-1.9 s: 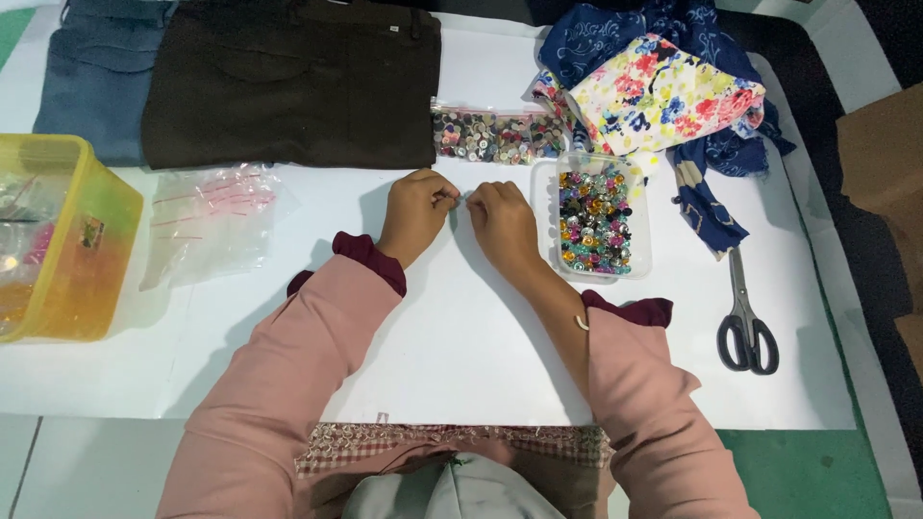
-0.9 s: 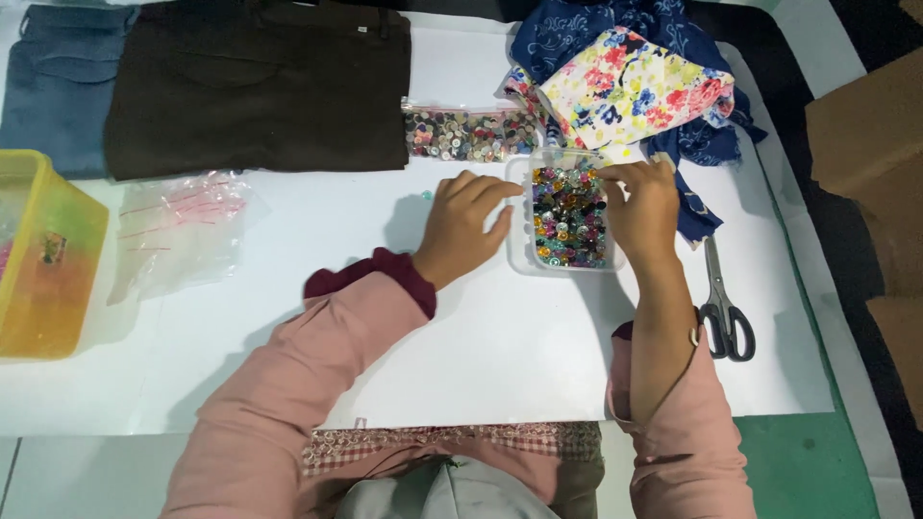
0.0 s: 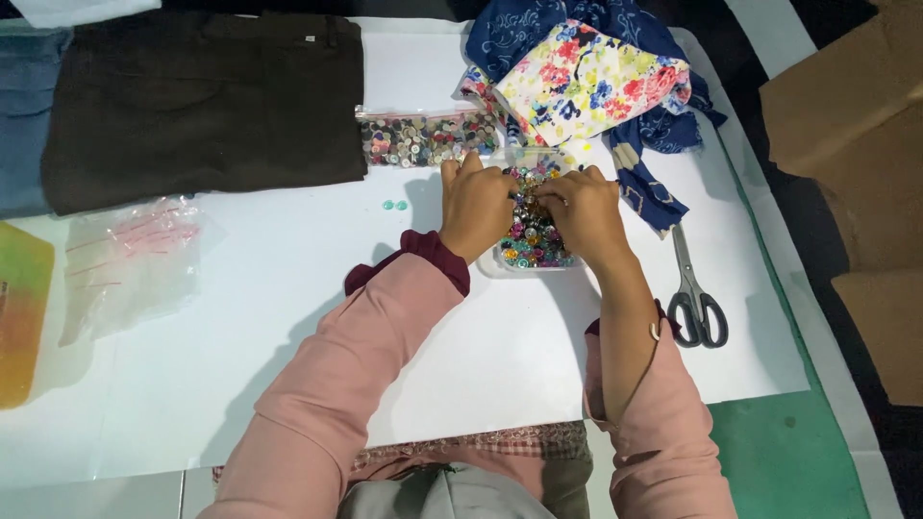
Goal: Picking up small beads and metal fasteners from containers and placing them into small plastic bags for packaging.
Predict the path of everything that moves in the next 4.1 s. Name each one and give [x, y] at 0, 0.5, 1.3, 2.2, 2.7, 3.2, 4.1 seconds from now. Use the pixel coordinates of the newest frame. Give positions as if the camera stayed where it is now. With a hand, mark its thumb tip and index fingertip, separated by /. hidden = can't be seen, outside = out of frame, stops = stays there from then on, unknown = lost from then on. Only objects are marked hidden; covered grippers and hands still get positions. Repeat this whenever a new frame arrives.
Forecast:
left hand: [514, 195]/[508, 199] [532, 194]/[505, 204] [521, 195]/[522, 196] [413, 212]/[412, 208] [379, 225]/[381, 217] [393, 233]/[393, 222] [508, 238]/[509, 248]
right hand: [546, 200]/[540, 195] [555, 180]/[547, 180] [565, 210]/[556, 201] [533, 171]/[532, 171] [410, 226]/[407, 214] [419, 226]/[415, 205] [538, 249]/[532, 235]

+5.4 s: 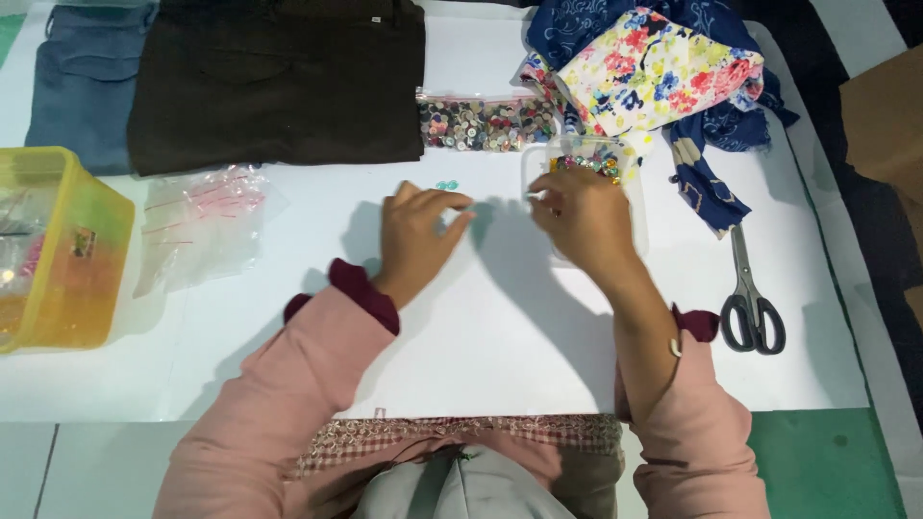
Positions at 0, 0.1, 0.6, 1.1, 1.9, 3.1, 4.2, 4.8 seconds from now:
turquoise bead: hidden [494, 209] [461, 208] [457, 208] stops
turquoise bead: hidden hidden hidden hidden hidden hidden [575, 210] [434, 213]
left hand: [468, 214]/[469, 204] [442, 217]/[442, 210] [431, 215]/[435, 203] [443, 206]/[447, 190] [555, 211]/[554, 222] [560, 210]/[556, 218] [565, 211]/[561, 214] [428, 215]/[421, 215]
right hand: [534, 206]/[534, 190] [497, 216]/[496, 207] [471, 209]/[470, 205] [502, 200]/[496, 188] [574, 230]/[571, 216] [597, 206]/[602, 198] [597, 203]/[600, 194] [485, 229]/[481, 233]

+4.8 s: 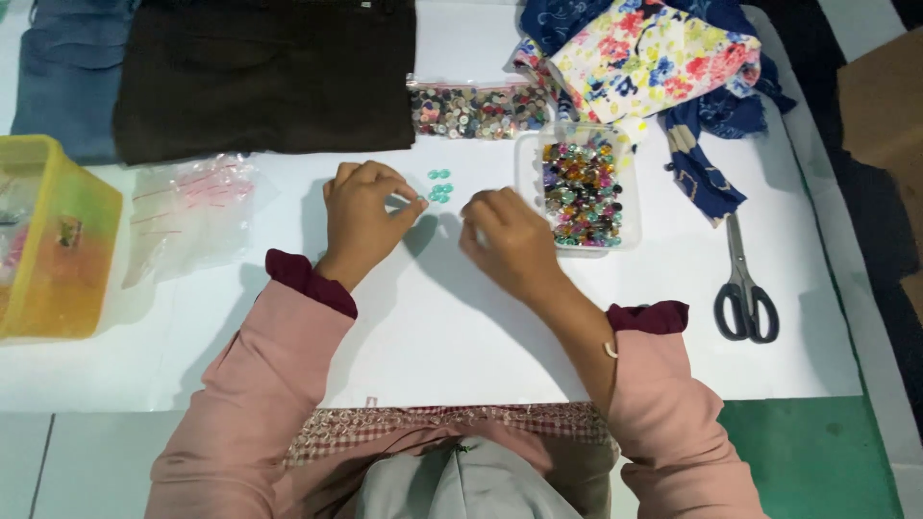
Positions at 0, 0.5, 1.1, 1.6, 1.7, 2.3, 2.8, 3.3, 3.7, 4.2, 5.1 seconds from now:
small clear zip bag: hidden hidden hidden hidden hidden [107, 275] [210, 237] [390, 184] [421, 150] [413, 181] [400, 180]
left hand: [417, 204]/[410, 204] [426, 215]/[423, 210] [219, 249]/[205, 233] [139, 283]/[135, 256] [140, 277]/[143, 264] [87, 279]/[85, 283] [169, 251]/[158, 250] [393, 188]/[382, 161] [417, 158]/[412, 159] [407, 171]/[407, 177] [432, 192]/[409, 160]
right hand: [475, 218]/[469, 222] [456, 215]/[449, 207] [329, 277]/[327, 282] [182, 269]/[150, 243] [181, 268]/[153, 240] [174, 271]/[143, 232] [237, 232]/[239, 228] [414, 183]/[412, 173] [439, 155]/[433, 129] [414, 173]/[415, 166] [417, 180]/[417, 167]

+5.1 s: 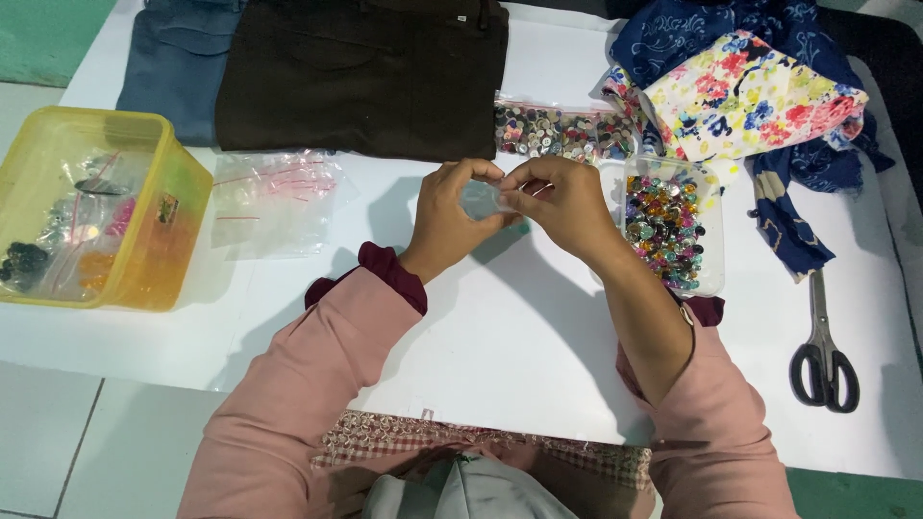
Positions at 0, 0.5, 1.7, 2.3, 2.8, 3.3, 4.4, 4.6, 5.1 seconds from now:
small clear zip bag: [486, 198] [482, 184] [484, 185] [485, 182] [486, 183] [489, 187] [481, 178] [486, 181] [488, 186]
left hand: [515, 213]/[500, 179] [507, 195]/[488, 158] [515, 200]/[489, 165] [508, 194]/[484, 163] [507, 195]/[483, 164] [517, 202]/[492, 167] [505, 196]/[477, 150] [507, 199]/[479, 152] [512, 206]/[488, 154]
right hand: [503, 199]/[504, 187] [523, 170]/[516, 159] [498, 169]/[502, 150] [530, 206]/[511, 192] [533, 210]/[520, 201] [516, 174]/[504, 154] [521, 214]/[513, 201] [534, 180]/[532, 163] [516, 172]/[510, 150]

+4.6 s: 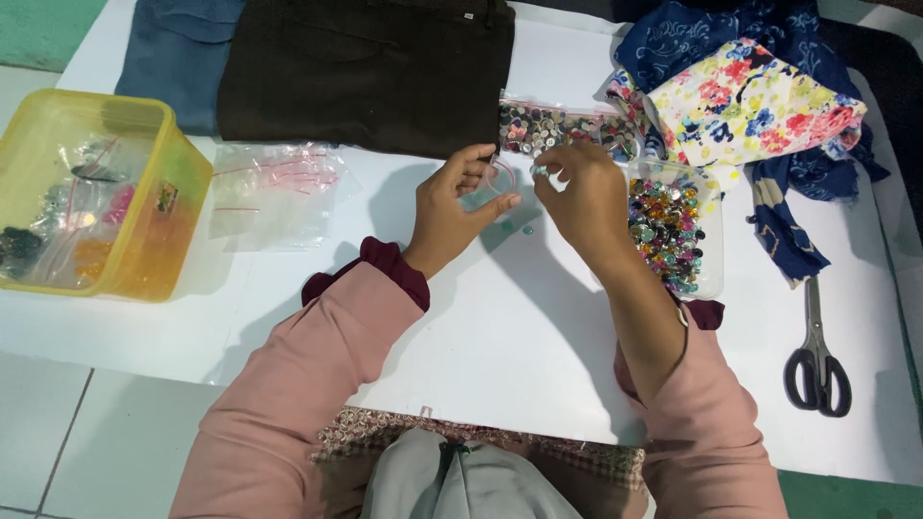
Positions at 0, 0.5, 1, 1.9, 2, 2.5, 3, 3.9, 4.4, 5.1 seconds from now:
small clear zip bag: [496, 179] [499, 184] [480, 166] [500, 184] [501, 186] [483, 183] [423, 221] [76, 312] [48, 139] [86, 139]
left hand: [517, 197]/[491, 150] [521, 204]/[499, 152] [493, 169]/[481, 141] [522, 204]/[499, 157] [518, 201]/[499, 154] [487, 208]/[473, 172] [401, 236]/[402, 231] [96, 309]/[88, 312] outside [41, 118]/[16, 102]
right hand: [543, 179]/[542, 163] [527, 171]/[522, 148] [517, 228]/[510, 212] [522, 172]/[506, 161] [530, 176]/[509, 168] [506, 170]/[507, 167] [436, 185]/[433, 178] [70, 291]/[24, 253] [95, 153]/[90, 134] [154, 157]/[132, 146]

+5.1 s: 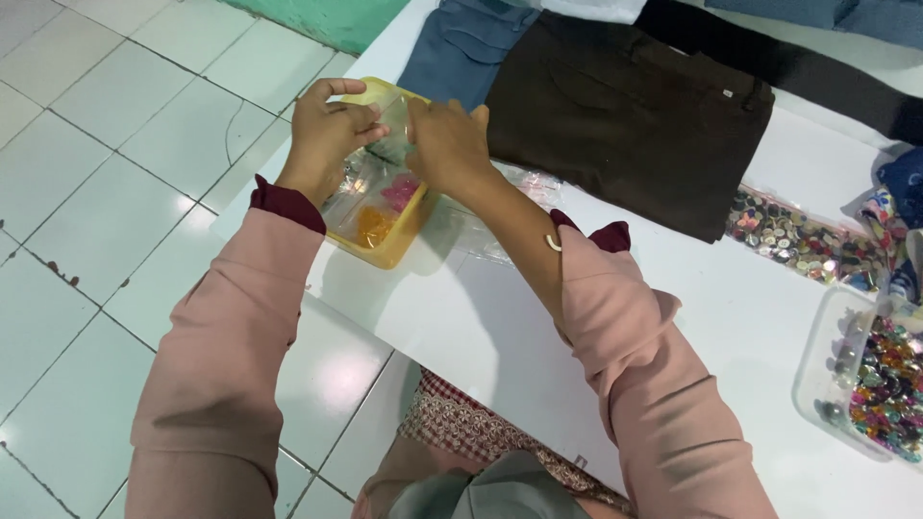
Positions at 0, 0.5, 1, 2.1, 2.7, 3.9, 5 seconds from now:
small clear zip bag: [391, 130] [405, 151] [442, 156] hidden hidden hidden hidden
left hand: [376, 108]/[362, 91] [384, 158]/[384, 155] [429, 139]/[422, 124] [883, 387]/[899, 379] [892, 387]/[909, 384] [895, 364]/[922, 367] [773, 304]/[801, 300]
right hand: [424, 154]/[415, 142] [445, 163]/[439, 174] [520, 202]/[517, 189] outside [917, 407]/[914, 393] outside [825, 323]/[833, 307]

